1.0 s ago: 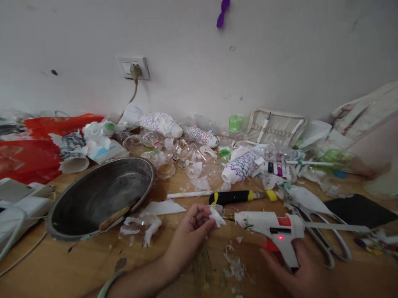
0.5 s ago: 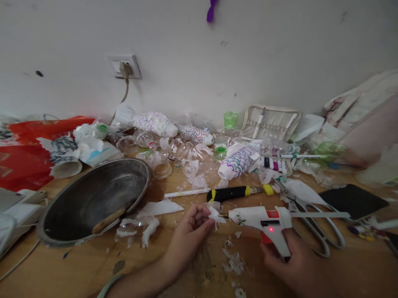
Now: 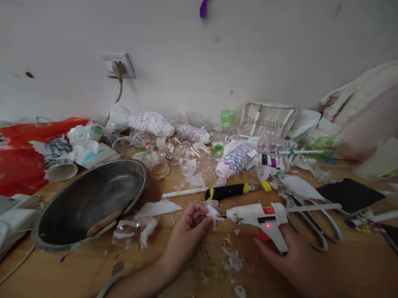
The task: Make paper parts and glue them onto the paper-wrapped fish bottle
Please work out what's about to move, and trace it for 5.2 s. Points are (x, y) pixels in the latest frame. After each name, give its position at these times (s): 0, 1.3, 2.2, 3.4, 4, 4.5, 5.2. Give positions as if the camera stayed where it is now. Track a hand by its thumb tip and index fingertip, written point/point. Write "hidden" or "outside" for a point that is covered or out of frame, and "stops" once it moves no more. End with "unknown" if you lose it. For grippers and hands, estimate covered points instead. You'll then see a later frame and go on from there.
white hot glue gun: (264, 219) (268, 216) (262, 217) (263, 216) (262, 214) (266, 210) (262, 214)
small white paper piece: (214, 214) (217, 213) (211, 206) (213, 215) (215, 217) stops
left hand: (217, 217)/(206, 216) (216, 214)/(210, 215) (209, 207)/(204, 209) (210, 217)/(203, 221) (207, 220)/(202, 225) stops
right hand: (259, 237)/(267, 241) (260, 230)/(269, 236) (255, 234)/(261, 238) (255, 235)/(263, 236) (255, 233)/(262, 239) (257, 229)/(266, 236) (254, 235)/(267, 242)

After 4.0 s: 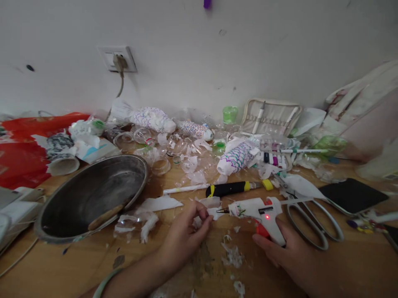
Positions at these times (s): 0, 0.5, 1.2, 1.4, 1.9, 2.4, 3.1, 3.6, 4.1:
left hand: (207, 216)/(203, 222) (209, 217)/(203, 223) (209, 215)/(202, 221) (210, 214)/(202, 219) (211, 212)/(207, 208) (204, 214)/(208, 214) stops
right hand: (255, 230)/(262, 237) (258, 226)/(266, 233) (255, 232)/(268, 240) (256, 231)/(271, 240) (256, 229)/(264, 229) (257, 227)/(264, 227) (264, 233)/(272, 239) (256, 233)/(261, 231) (260, 235)/(265, 237)

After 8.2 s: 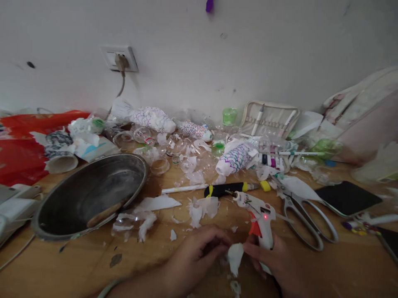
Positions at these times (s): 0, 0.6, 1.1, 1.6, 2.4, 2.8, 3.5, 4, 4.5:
white hot glue gun: (260, 214) (266, 212) (262, 214) (276, 209) (264, 217) (263, 216) (258, 216) (262, 214) (257, 216)
small white paper piece: (235, 257) (237, 250) (234, 252) (213, 213) (214, 216) (214, 216) (215, 217) (212, 212) (210, 214)
left hand: (227, 247)/(232, 251) (230, 250)/(226, 256) (228, 248)/(224, 256) (207, 210)/(202, 221) (210, 213)/(204, 222) (210, 213)/(205, 223) (210, 214)/(205, 223) (208, 211)/(203, 219) (207, 208)/(202, 217)
right hand: (239, 240)/(250, 246) (241, 237)/(252, 243) (238, 241)/(249, 246) (257, 229)/(272, 240) (258, 233)/(266, 240) (261, 234)/(265, 239) (252, 231)/(262, 239) (255, 232)/(264, 238) (252, 234)/(254, 231)

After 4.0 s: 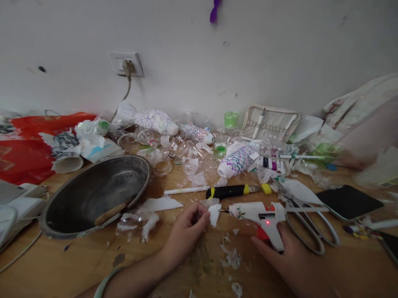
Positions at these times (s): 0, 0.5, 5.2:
white hot glue gun: (263, 216) (258, 218) (263, 228)
right hand: (256, 234)/(265, 240) (253, 236)/(255, 233) unknown

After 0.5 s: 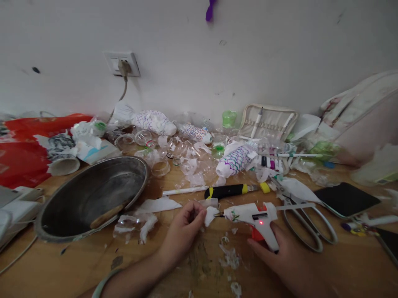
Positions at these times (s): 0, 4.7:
white hot glue gun: (257, 217) (262, 227)

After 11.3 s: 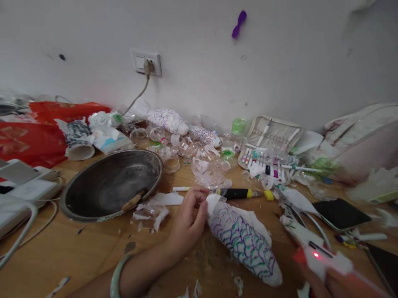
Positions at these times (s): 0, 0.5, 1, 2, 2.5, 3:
small white paper piece: (213, 202) (219, 210) (221, 215) (210, 208) (213, 201) (212, 202)
paper-wrapped fish bottle with purple and green scales: (244, 241) (248, 243) (244, 245) (245, 239) (239, 231) (237, 229)
left hand: (203, 202)/(206, 208) (211, 210)/(214, 216) (214, 212)/(216, 220) (211, 208)/(212, 205) (210, 200)/(208, 202) (210, 202)/(212, 196)

